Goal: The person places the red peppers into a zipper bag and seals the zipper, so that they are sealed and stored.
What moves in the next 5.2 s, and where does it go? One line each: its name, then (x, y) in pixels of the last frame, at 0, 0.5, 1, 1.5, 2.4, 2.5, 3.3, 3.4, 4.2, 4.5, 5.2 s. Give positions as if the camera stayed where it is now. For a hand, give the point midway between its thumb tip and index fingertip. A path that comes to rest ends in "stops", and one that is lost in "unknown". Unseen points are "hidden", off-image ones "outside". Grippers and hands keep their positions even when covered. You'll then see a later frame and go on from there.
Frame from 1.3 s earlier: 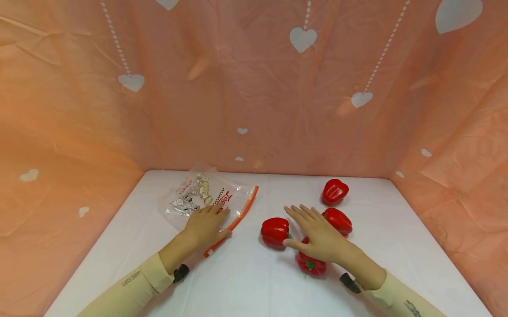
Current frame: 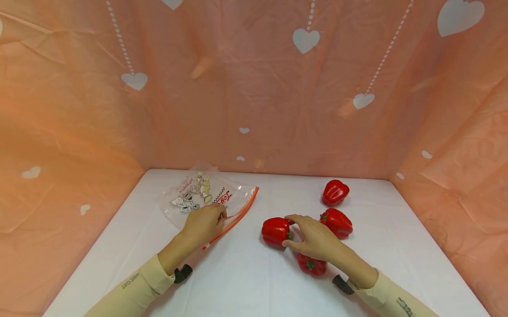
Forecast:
red bell pepper: (275, 232) (276, 232) (274, 227) (268, 216) (255, 205) (254, 205) (250, 210) (250, 211) (242, 207) stops
red bell pepper: (312, 256) (312, 256) (312, 256) (311, 255) (302, 245) (302, 245) (300, 245) stops
left hand: (220, 220) (223, 216) (226, 214) (228, 214) (230, 208) (230, 208) (221, 194) (220, 193) (226, 197) (228, 198) (230, 200)
right hand: (282, 231) (280, 232) (278, 228) (273, 218) (258, 207) (257, 206) (252, 211) (253, 212) (245, 207) stops

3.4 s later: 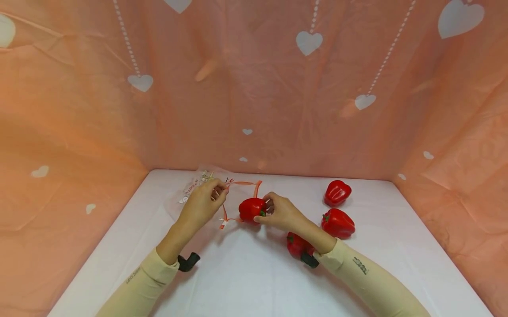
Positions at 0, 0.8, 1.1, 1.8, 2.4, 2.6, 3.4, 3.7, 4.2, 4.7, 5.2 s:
red bell pepper: (252, 210) (245, 206) (243, 207) (244, 204) (244, 200) (237, 202) (239, 206) stops
left hand: (223, 193) (230, 196) (231, 197) (233, 200) (234, 200) (234, 200) (234, 203) stops
right hand: (256, 212) (248, 207) (245, 207) (246, 205) (247, 202) (248, 200) (266, 208) (276, 212) (292, 223) (302, 232) (306, 240)

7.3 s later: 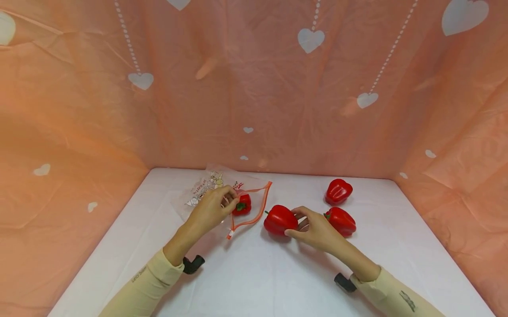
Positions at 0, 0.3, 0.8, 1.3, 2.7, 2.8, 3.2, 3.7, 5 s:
red bell pepper: (281, 221) (276, 217) (269, 211) (266, 205) (248, 203) (246, 203) (243, 204) (239, 205) (240, 208)
right hand: (286, 225) (281, 220) (274, 212) (269, 206) (252, 207) (251, 207) (247, 209) stops

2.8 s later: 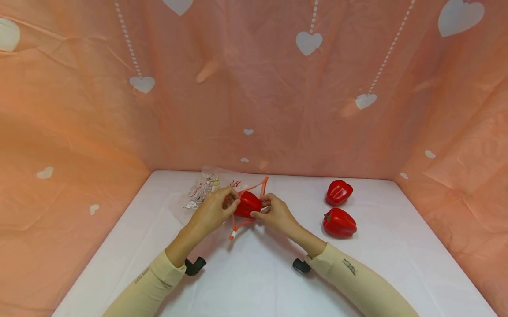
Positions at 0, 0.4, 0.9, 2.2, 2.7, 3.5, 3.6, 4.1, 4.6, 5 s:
red bell pepper: (247, 204) (243, 205) (240, 207) (241, 210) (234, 211) (230, 210) stops
right hand: (252, 209) (248, 210) (243, 211) (246, 210) (240, 211) (237, 211) (240, 210) (253, 211) (274, 211) (290, 213)

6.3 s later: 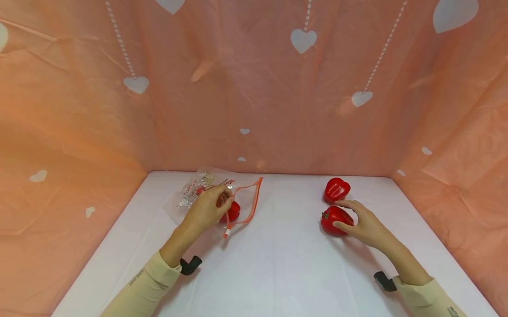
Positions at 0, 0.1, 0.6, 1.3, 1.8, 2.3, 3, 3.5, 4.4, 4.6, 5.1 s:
red bell pepper: (337, 221) (337, 221) (337, 221) (336, 222) (326, 217) (308, 214) (282, 211) (266, 210) (257, 209) (254, 209) (247, 210)
right hand: (332, 215) (334, 216) (341, 222) (343, 226) (332, 222) (315, 219) (289, 216) (272, 213) (261, 212) (259, 212) (251, 213)

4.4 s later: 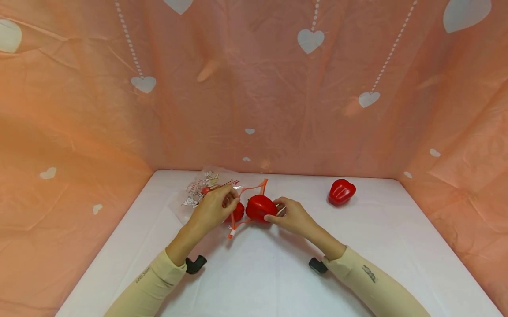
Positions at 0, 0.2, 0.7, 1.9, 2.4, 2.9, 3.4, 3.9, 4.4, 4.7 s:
red bell pepper: (261, 209) (259, 209) (252, 210) (247, 206) (246, 205) (245, 199) (243, 197) (238, 195) (239, 200) (241, 204)
right hand: (266, 213) (263, 212) (256, 213) (250, 207) (250, 204) (248, 200) (248, 199) (246, 200) (245, 207) (249, 208)

